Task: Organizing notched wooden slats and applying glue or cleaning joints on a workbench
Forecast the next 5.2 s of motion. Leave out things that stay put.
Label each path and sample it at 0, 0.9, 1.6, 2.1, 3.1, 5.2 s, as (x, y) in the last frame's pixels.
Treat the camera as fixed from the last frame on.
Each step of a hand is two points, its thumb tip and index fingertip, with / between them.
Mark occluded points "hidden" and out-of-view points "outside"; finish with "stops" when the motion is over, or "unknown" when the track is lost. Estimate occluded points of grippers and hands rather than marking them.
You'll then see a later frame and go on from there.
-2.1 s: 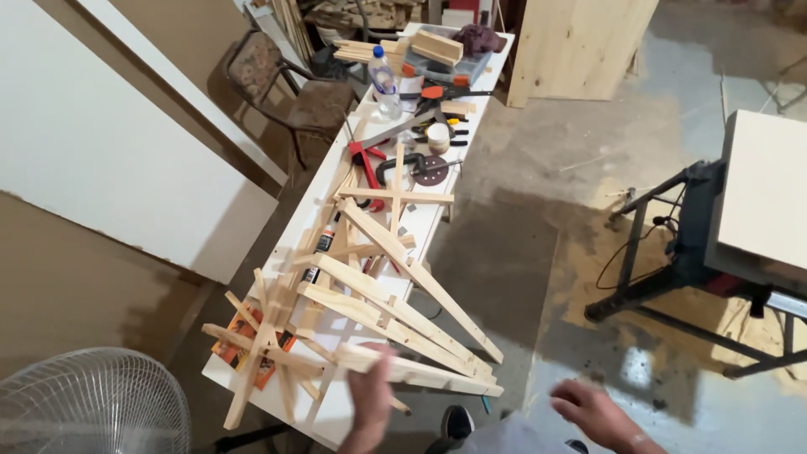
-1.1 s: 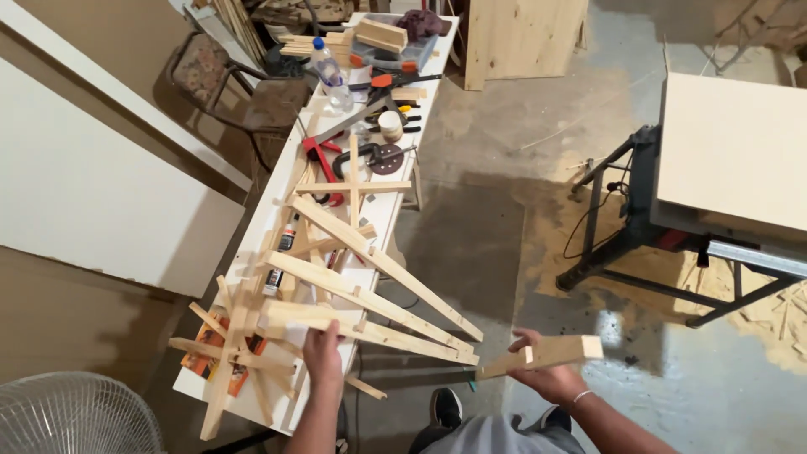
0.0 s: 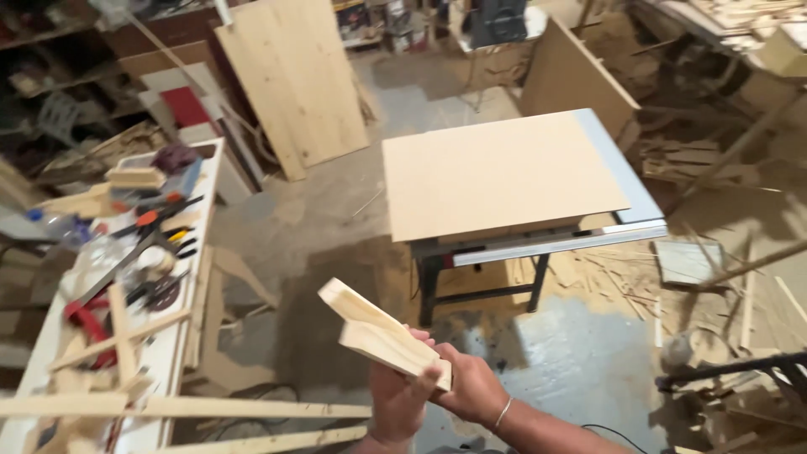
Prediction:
notched wooden slat: (393, 333) (479, 192) (526, 163) (534, 157) (514, 156) (486, 158)
notched wooden slat: (393, 353) (481, 215) (530, 178) (536, 172) (516, 169) (488, 165)
notched wooden slat: (258, 444) hidden hidden hidden hidden (142, 448)
left hand: (425, 370)/(420, 333) (307, 154)/(307, 155) (332, 198)/(327, 206) (333, 205)/(329, 210) (406, 182)/(400, 179) (43, 451)/outside
right hand: (420, 390)/(427, 354) (509, 230)/(504, 222) (498, 186)/(495, 171) (530, 172)/(531, 151) (532, 170)/(536, 151) unknown

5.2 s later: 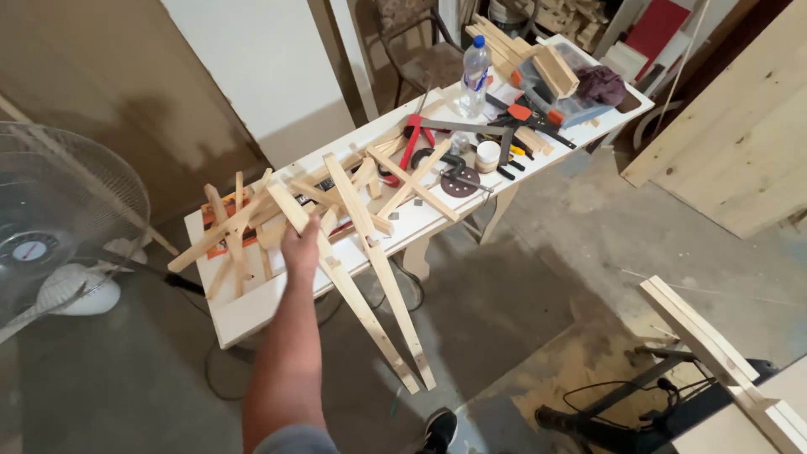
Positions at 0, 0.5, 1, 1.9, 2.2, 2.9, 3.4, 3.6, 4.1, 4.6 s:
notched wooden slat: (343, 284) (368, 268) (390, 269) (597, 418) outside outside outside outside outside outside
notched wooden slat: (381, 269) (378, 266) (400, 269) (601, 373) (610, 421) outside outside outside outside outside
left hand: (317, 220)/(307, 222) (351, 204)/(346, 193) (378, 222)/(374, 214) (621, 386)/(678, 410) (615, 278)/(660, 266) (594, 262)/(562, 236) (599, 323)/(604, 293) (610, 330)/(621, 304) (581, 305)/(591, 290) (632, 271)/(625, 266)

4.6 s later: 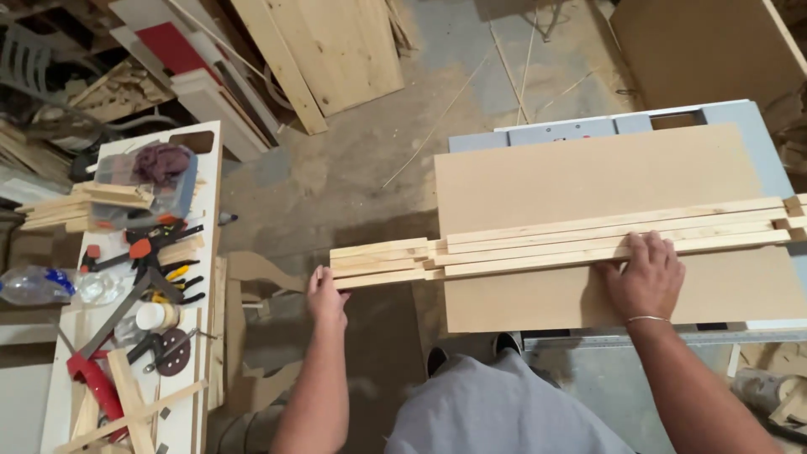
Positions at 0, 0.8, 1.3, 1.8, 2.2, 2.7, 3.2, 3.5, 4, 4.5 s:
notched wooden slat: (614, 218) (612, 221) (610, 220) (614, 224) (584, 227) (587, 226) (615, 244) (637, 271) (638, 262) (612, 234)
notched wooden slat: (615, 230) (613, 231) (612, 231) (614, 234) (587, 235) (597, 236) (627, 251) (647, 274) (648, 260) (623, 227)
notched wooden slat: (615, 255) (613, 253) (611, 252) (614, 254) (599, 253) (618, 254) (650, 269) (683, 297) (723, 281) (673, 229)
notched wooden slat: (615, 243) (612, 241) (610, 241) (613, 245) (595, 245) (610, 245) (640, 263) (672, 292) (694, 282) (660, 231)
left hand: (326, 269)/(325, 265) (325, 254)/(327, 247) (327, 262)/(328, 253) (405, 291)/(386, 240) (413, 328)/(395, 285) (465, 396)/(436, 338) outside/(490, 394) outside/(565, 444) outside (655, 323)/(723, 300)
right hand: (605, 265)/(632, 236) (618, 264)/(650, 228) (619, 261)/(653, 226) (631, 259)/(635, 220) (626, 238)/(611, 204) (557, 322)/(581, 287) outside/(541, 431) outside outside outside

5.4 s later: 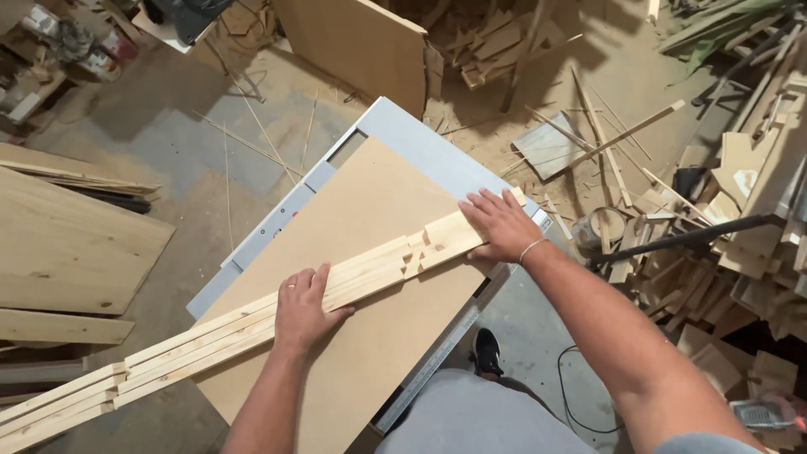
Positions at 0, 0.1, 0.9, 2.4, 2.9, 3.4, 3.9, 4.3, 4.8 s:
notched wooden slat: (267, 335) (267, 332) (264, 331) (259, 351) (256, 357) (265, 360) (258, 368) stops
notched wooden slat: (265, 324) (264, 322) (257, 321) (258, 327) (259, 331) (263, 340) (269, 340) (267, 343) (278, 339)
left hand: (354, 313)/(326, 265) (356, 311)/(327, 262) (348, 282)/(319, 246) (364, 307)/(349, 299) (360, 305)/(345, 295) (363, 323)/(349, 317) (362, 338)/(350, 331) (359, 325)/(338, 305) (346, 290)/(330, 267)
right hand: (466, 262)/(459, 206) (468, 257)/(464, 198) (476, 211)/(494, 172) (492, 172)/(504, 158) (482, 165)/(494, 151) (490, 197)/(499, 183) (522, 218)/(529, 203) (518, 227)/(536, 208) (480, 179)/(490, 162)

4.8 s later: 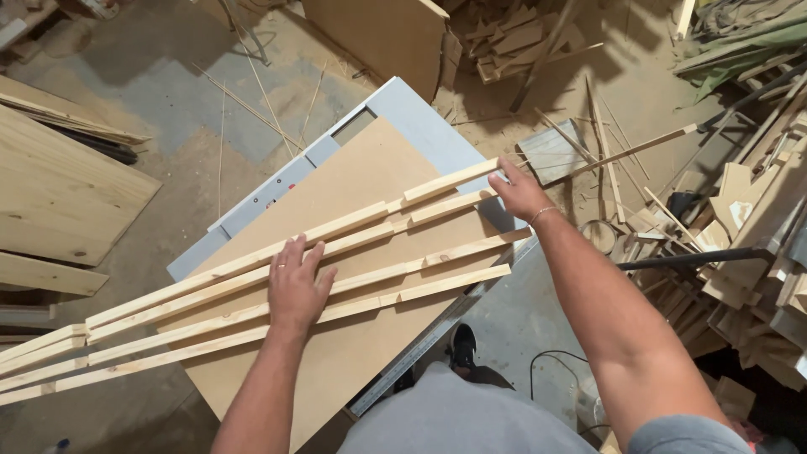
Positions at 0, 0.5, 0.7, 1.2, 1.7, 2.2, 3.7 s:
notched wooden slat: (227, 342) (227, 342) (227, 342) (237, 335) (260, 341) (267, 351) (277, 336)
left hand: (335, 272)/(321, 247) (336, 271)/(318, 242) (360, 289)/(346, 270) (389, 305)/(377, 288) (412, 311)/(398, 294) (322, 356)/(301, 330) (231, 360)/(221, 349)
right hand: (486, 176)/(498, 161) (499, 229)/(509, 207) (470, 296)/(478, 266) (462, 305)/(469, 269) (473, 293)/(474, 275) (469, 283)/(485, 287) (526, 287)/(533, 266)

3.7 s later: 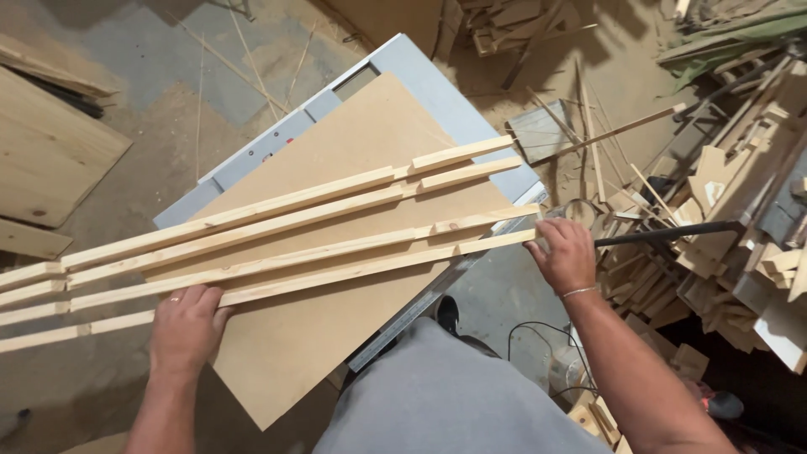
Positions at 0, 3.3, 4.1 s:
notched wooden slat: (277, 289) hidden (359, 281)
white glue bottle: hidden outside (597, 247)
left hand: (231, 310)/(220, 298) (614, 218)/(600, 209) (613, 266)/(592, 233)
right hand: (527, 246)/(535, 225) outside (625, 227)/(628, 237)

